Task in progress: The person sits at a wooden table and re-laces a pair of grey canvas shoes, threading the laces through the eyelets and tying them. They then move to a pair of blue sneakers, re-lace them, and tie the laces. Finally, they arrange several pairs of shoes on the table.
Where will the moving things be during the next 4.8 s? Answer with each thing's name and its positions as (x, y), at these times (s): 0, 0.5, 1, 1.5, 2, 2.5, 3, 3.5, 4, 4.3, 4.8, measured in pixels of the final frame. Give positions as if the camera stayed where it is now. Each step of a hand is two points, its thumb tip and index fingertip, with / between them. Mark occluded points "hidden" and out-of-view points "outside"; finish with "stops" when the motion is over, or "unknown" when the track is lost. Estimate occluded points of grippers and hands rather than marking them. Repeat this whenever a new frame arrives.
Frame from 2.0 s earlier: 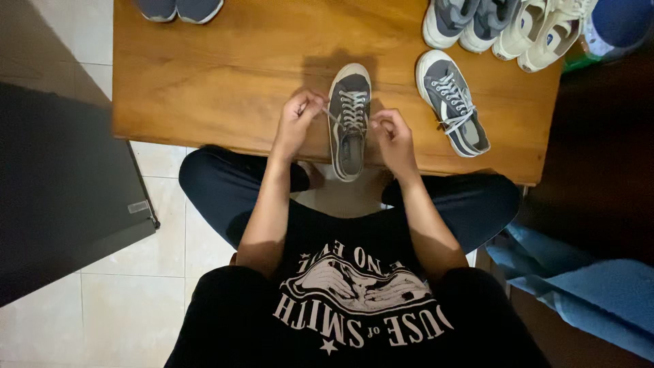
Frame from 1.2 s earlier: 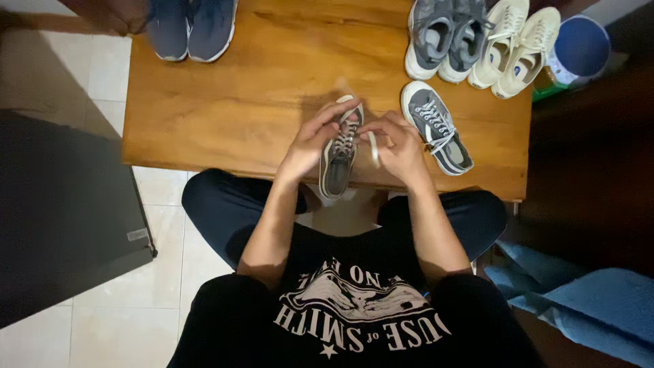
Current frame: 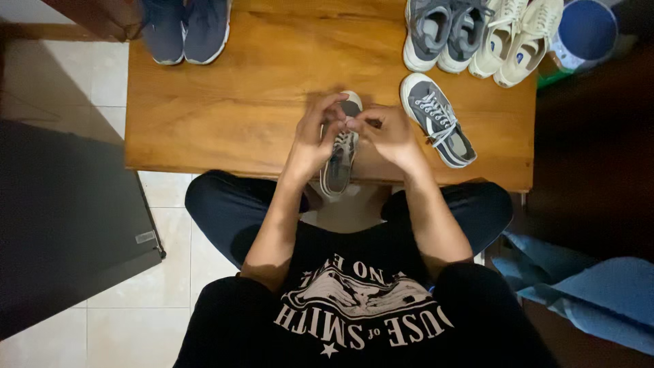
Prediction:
grey canvas shoe with white laces: (340, 146) (335, 144) (320, 132) (330, 129) (329, 129) (324, 129) (323, 126) (323, 127) (325, 132) stops
left hand: (342, 124)/(343, 96) (347, 137)/(340, 121) (234, 111)/(222, 114) (324, 141)/(320, 137) (311, 140)/(309, 141) (316, 140)/(313, 139) (315, 139)/(311, 138) (312, 134)/(313, 137) (318, 130)/(321, 135) (317, 131)/(325, 138) (321, 140)/(310, 127)
right hand: (353, 124)/(355, 128) (348, 124)/(346, 121) (376, 148)/(378, 142) (343, 144)/(345, 138) (378, 150)/(374, 143) (343, 146)/(346, 142) (344, 151)/(346, 141) (352, 148)/(354, 150) (342, 137)/(340, 138) (338, 135)/(337, 132) (333, 141)/(333, 137)

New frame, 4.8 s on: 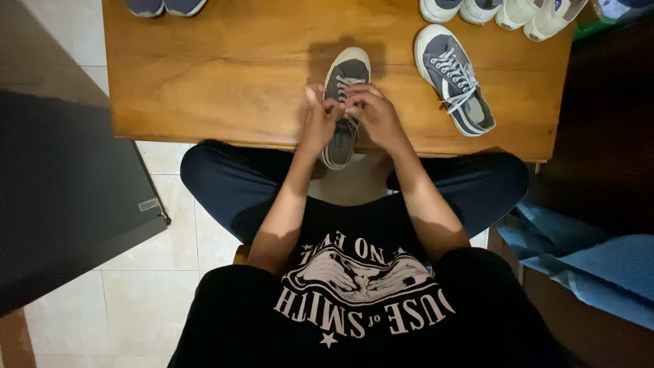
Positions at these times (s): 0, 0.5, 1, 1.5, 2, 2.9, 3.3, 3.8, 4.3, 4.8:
grey canvas shoe with white laces: (345, 106) (348, 106) (349, 104) (335, 103) (332, 96) (352, 118) (352, 118) (352, 118) (352, 118) (394, 80)
grey canvas shoe with white laces: (454, 81) (454, 81) (454, 81) (454, 81) (454, 81) (454, 81) (443, 95) (443, 75) (448, 9) outside
left hand: (337, 105)/(326, 90) (342, 112)/(337, 99) (340, 118)/(340, 106) (304, 109)/(303, 109) (297, 107)/(295, 106) (381, 138)/(386, 104) (402, 143)/(406, 114) (407, 146)/(413, 108) (414, 109)/(419, 84) (393, 118)/(380, 70)
right hand: (350, 108)/(350, 104) (350, 109)/(353, 106) (352, 104)/(344, 109) (369, 108)/(365, 109) (373, 105)/(367, 92) (394, 122)/(402, 102) (432, 144)/(456, 112) (410, 135)/(431, 101) (426, 73)/(428, 80) (402, 7)/(421, 4)

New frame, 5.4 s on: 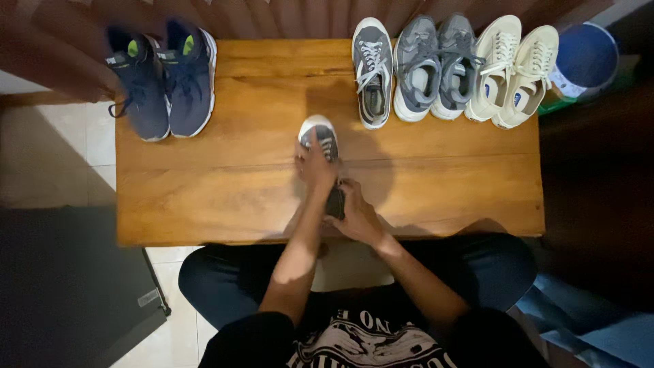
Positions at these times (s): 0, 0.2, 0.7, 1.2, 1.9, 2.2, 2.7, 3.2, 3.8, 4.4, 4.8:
grey canvas shoe with white laces: (324, 164) (334, 153) (332, 70) outside stops
navy blue sneaker with green insole: (139, 85) (139, 85) (139, 85) (139, 85) (142, 20) (121, 31) (167, 92) (105, 84) (141, 110) (140, 115) (146, 115)
navy blue sneaker with green insole: (190, 80) (190, 80) (190, 80) (190, 80) (184, 13) (161, 33) (163, 84) (157, 96) (129, 94) outside outside
left hand: (339, 159)/(312, 127) (345, 131)/(316, 103) (344, 146)/(332, 121) (262, 132)/(248, 113) (194, 86)/(175, 88) (189, 90)/(167, 91) (239, 147)/(212, 156) (180, 117)/(145, 88) (172, 95)/(167, 85) (187, 101)/(186, 92) (195, 106)/(191, 95)
right hand: (330, 214)/(342, 185) (330, 195)/(342, 172) (344, 118)/(355, 110) (281, 144)/(275, 126) (226, 89)/(227, 76) (234, 100)/(231, 90) (262, 133)/(268, 103) (277, 145)/(280, 116) (293, 132)/(297, 115) (213, 140)/(219, 118) (225, 131)/(232, 135)

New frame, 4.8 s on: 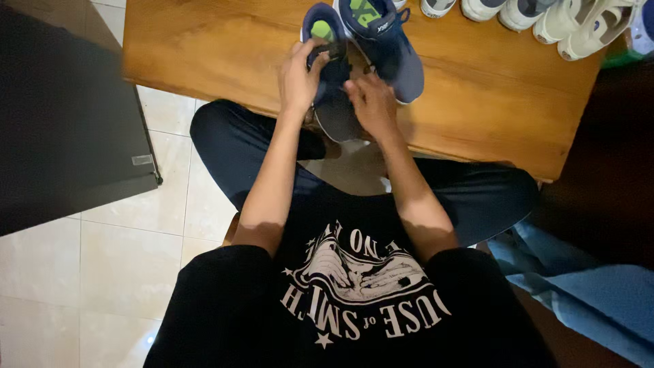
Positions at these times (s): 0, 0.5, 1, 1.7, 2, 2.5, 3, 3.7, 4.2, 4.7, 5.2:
navy blue sneaker with green insole: (331, 75) (333, 66) (328, 74) (326, 83) (347, 86) (364, 96) (371, 87) (377, 84) (356, 72) (359, 68) (337, 47)
left hand: (326, 56)/(323, 43) (338, 94)/(340, 70) (327, 70)/(321, 69) (326, 73)/(306, 49) (346, 70)/(333, 60) (366, 73)/(348, 64) (371, 72)/(352, 62) (367, 64)/(350, 54) (337, 57)/(322, 46) (335, 50)/(320, 44) (314, 35)/(295, 30)
right hand: (347, 86)/(353, 91) (373, 51)/(374, 53) (374, 86)/(390, 59) (362, 95)/(363, 81) (389, 82)/(399, 73) (420, 51)/(418, 37) (386, 76)/(395, 69) (392, 87)/(404, 66) (419, 51)/(424, 49) (367, 58)/(377, 50) (406, 103)/(390, 108)

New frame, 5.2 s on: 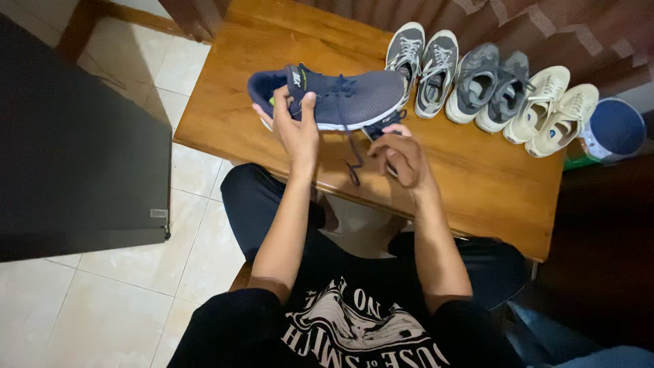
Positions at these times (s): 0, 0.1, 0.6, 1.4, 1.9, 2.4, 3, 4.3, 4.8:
navy blue sneaker with green insole: (330, 98) (330, 101) (339, 102) (354, 105) (362, 113) (369, 111) (377, 109) (367, 104) (365, 108)
left hand: (313, 95)/(298, 90) (317, 98)/(303, 92) (332, 106)/(322, 100) (350, 107)/(345, 100) (360, 109)/(358, 101) (364, 102)/(363, 93) (373, 96)/(371, 84) (362, 95)/(358, 82) (354, 99)/(351, 86)
right hand: (385, 150)/(372, 154) (391, 134)/(383, 137) (361, 135)/(373, 132) (404, 112)/(405, 111) (400, 118)/(403, 114) (396, 123)/(402, 118) (397, 117)/(405, 113) (417, 104)/(417, 103) (445, 111)/(452, 106)

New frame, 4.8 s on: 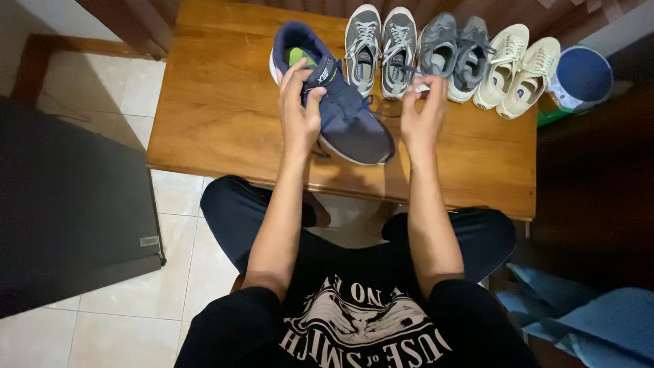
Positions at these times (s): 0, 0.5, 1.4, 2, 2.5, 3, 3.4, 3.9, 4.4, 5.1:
left hand: (321, 89)/(315, 76) (326, 96)/(322, 83) (321, 97)/(317, 89) (321, 98)/(325, 98) (322, 98)/(327, 98) (319, 100)/(326, 97) (319, 100)/(326, 97) (323, 96)/(322, 91) (324, 94)/(325, 91) (316, 94)/(311, 87)
right hand: (412, 87)/(419, 81) (355, 107)/(362, 103) (389, 94)/(387, 94) (380, 95)/(384, 91) (387, 87)/(381, 89) (395, 88)/(390, 92) (352, 112)/(359, 107) (370, 101)/(373, 90) (358, 109)/(361, 105) (352, 104)/(356, 97)

